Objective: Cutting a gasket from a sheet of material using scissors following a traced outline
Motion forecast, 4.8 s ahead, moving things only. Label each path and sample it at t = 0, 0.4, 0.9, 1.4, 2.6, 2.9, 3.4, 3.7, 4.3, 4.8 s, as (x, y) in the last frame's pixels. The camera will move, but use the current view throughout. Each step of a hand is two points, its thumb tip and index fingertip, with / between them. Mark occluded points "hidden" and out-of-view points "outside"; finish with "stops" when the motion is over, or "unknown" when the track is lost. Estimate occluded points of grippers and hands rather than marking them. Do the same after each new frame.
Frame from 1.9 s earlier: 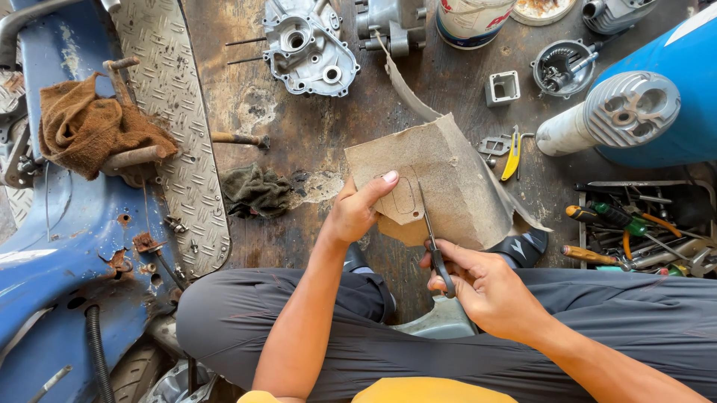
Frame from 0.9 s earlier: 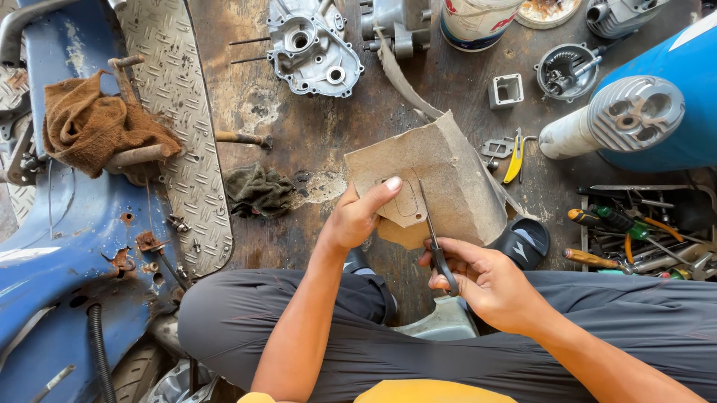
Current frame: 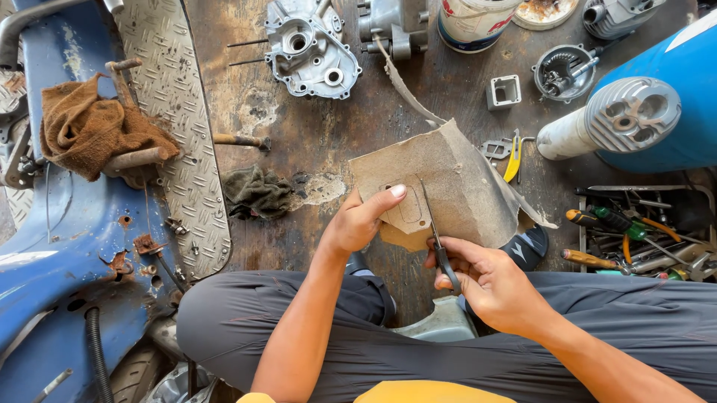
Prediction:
black-handled scissors: (437, 244) (437, 243) (441, 242) (442, 240) (447, 238) (451, 238) stops
brown sheet of gasket material: (435, 187) (432, 186) (433, 189) (434, 189) (427, 191) (428, 192) (429, 193) (429, 195) (431, 197) (423, 200)
left hand: (393, 195)/(408, 183) (391, 197)/(407, 188) (400, 201)/(415, 205) (401, 201)/(417, 205) (405, 198)/(414, 196) (405, 199)/(414, 202) (405, 201)/(413, 206) stops
right hand: (452, 282)/(430, 247) (458, 281)/(430, 249) (446, 278)/(432, 240) (446, 275)/(431, 239) (459, 273)/(439, 238) (465, 276)/(442, 241) (468, 276)/(445, 242) (466, 275)/(444, 244) (465, 276)/(443, 246) (472, 281)/(449, 247)

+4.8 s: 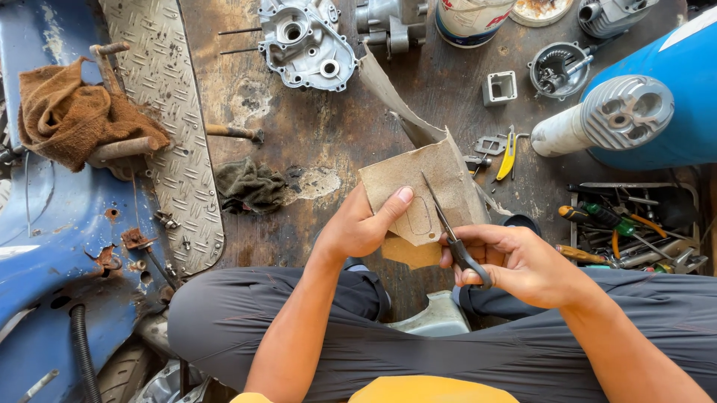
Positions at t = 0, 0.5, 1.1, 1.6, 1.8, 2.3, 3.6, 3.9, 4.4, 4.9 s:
black-handled scissors: (451, 237) (454, 237) (455, 239) (454, 241) (454, 240) (454, 240) (457, 243) stops
brown sheet of gasket material: (423, 195) (429, 199) (431, 201) (428, 203) (428, 202) (430, 202) (407, 213) (411, 227) stops
left hand: (403, 198)/(413, 204) (408, 207)/(419, 207) (412, 208)/(422, 204) (409, 206)/(421, 205) (408, 207)/(420, 209) (412, 209)/(424, 202) (397, 204)/(411, 178) (399, 221)/(408, 166) (393, 223)/(397, 146) (395, 226)/(396, 147)
right hand: (470, 277)/(447, 243) (474, 275)/(448, 240) (470, 277)/(449, 245) (465, 275)/(444, 242) (464, 275)/(444, 242) (464, 274)/(445, 242) (475, 281)/(450, 249) (481, 286)/(453, 257) (485, 283)/(456, 263) (481, 280)/(453, 257)

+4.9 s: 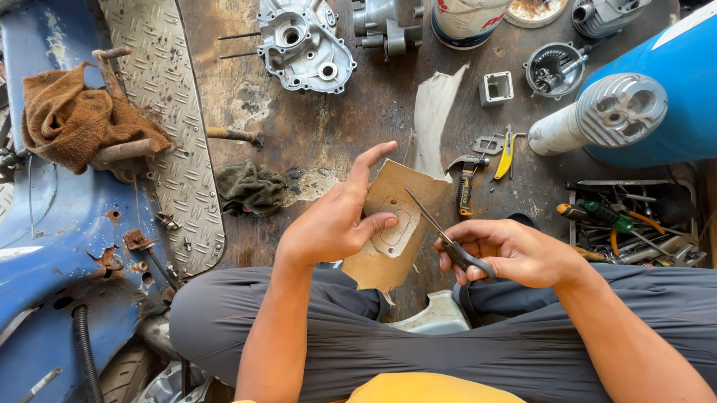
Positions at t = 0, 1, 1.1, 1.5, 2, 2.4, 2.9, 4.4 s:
left hand: (387, 220)/(387, 143) (389, 218)/(384, 153) (387, 219)/(382, 156) (383, 215)/(376, 165) (390, 212)/(382, 172) (392, 213)/(382, 172) (392, 211)/(385, 168) (403, 221)/(400, 177)
right hand: (472, 272)/(444, 251) (467, 272)/(444, 250) (468, 271)/(445, 250) (471, 268)/(447, 247) (473, 270)/(450, 248) (472, 270)/(450, 249) (472, 267)/(450, 246) (487, 272)/(451, 246)

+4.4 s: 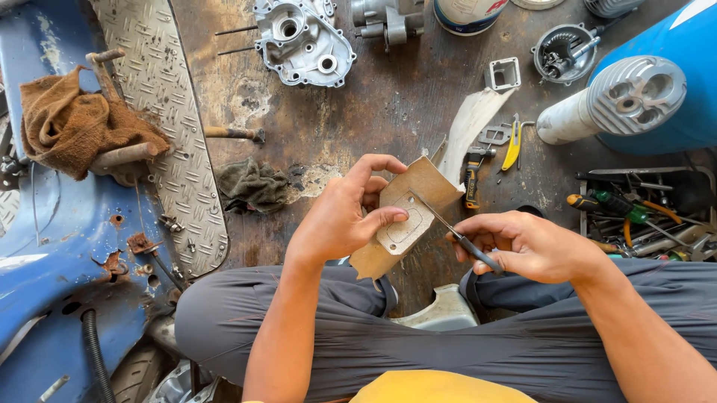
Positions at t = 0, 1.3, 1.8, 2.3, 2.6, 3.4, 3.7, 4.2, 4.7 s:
black-handled scissors: (458, 236) (453, 230) (451, 229) (449, 220) (450, 219) (469, 203) (460, 207) (455, 215) (451, 221)
brown sheet of gasket material: (409, 213) (410, 210) (411, 210) (415, 207) (418, 201) (435, 159) (430, 156) (425, 162) (421, 169)
left hand: (403, 217)/(399, 172) (407, 221)/(405, 173) (409, 225)/(407, 176) (411, 222)/(392, 152) (408, 226)/(406, 184) (414, 193)/(394, 173) (412, 171)/(417, 176) (426, 173)/(406, 155) (420, 175)/(404, 171)
right hand: (490, 266)/(453, 240) (489, 259)/(450, 238) (478, 259)/(447, 229) (467, 255)/(446, 225) (463, 253)/(446, 219) (472, 238)/(464, 201) (462, 242)/(455, 205) (458, 251)/(450, 213) (454, 261)/(443, 223)

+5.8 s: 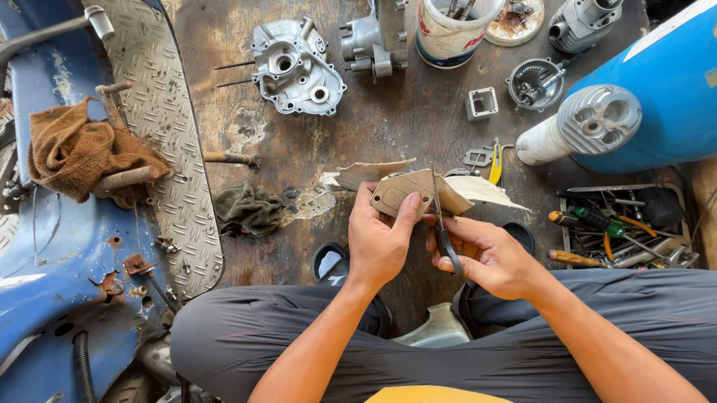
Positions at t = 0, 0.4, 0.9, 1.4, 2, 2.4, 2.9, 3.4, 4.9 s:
brown sheet of gasket material: (417, 188) (418, 189) (412, 194) (412, 196) (413, 196) (414, 196) (413, 196) (415, 198) (424, 206)
left hand: (414, 197)/(399, 194) (413, 197)/(400, 192) (411, 205)/(399, 192) (406, 204)/(395, 190) (406, 203)/(395, 192) (406, 204)/(394, 192) (405, 205)/(395, 193) (394, 193)/(395, 199) (402, 207)/(404, 210)
right hand: (443, 263)/(428, 226) (448, 265)/(431, 228) (455, 276)/(430, 245) (456, 274)/(429, 245) (456, 274)/(430, 243) (456, 271)/(430, 240) (454, 272)/(429, 240) (453, 271)/(428, 246) (450, 274)/(435, 265)

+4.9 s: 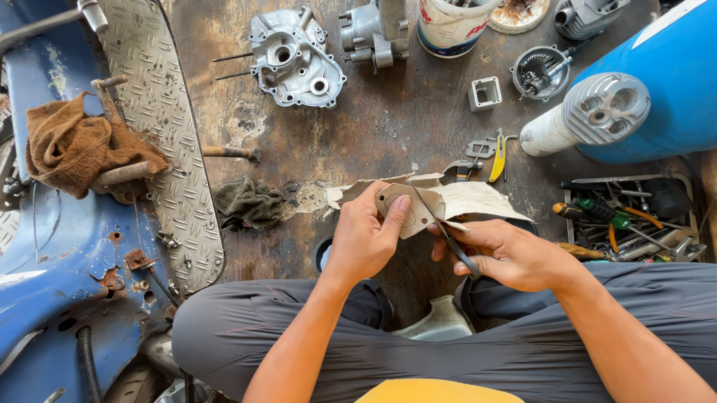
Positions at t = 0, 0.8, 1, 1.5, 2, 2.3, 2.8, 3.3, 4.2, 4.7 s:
black-handled scissors: (446, 233) (450, 232) (451, 233) (453, 233) (455, 232) (462, 212) (489, 193) (494, 175) (509, 168) (519, 163)
brown sheet of gasket material: (430, 198) (445, 198) (449, 198) (453, 195) (450, 196) (450, 196) (450, 196) (450, 196) (362, 209) (393, 206)
small brown gasket piece: hidden hidden hidden (424, 221) (426, 219) (420, 214) (409, 185) (449, 157) (469, 148) (481, 140)
left hand: (408, 200)/(410, 203) (419, 208)/(420, 208) (423, 211)/(423, 212) (427, 211)/(427, 214) (429, 209)/(430, 216) (412, 199)/(421, 208) (385, 181)/(404, 156) (443, 257)/(426, 167) (361, 171)/(288, 124) (386, 170)/(321, 115)
right hand: (457, 268)/(441, 259) (454, 265)/(457, 268) (455, 264)/(449, 259) (460, 263)/(433, 223) (463, 261)/(437, 216) (465, 245)/(448, 205) (481, 242)/(466, 186) (483, 215)/(480, 163) (491, 204)/(502, 156) (496, 190)/(508, 151)

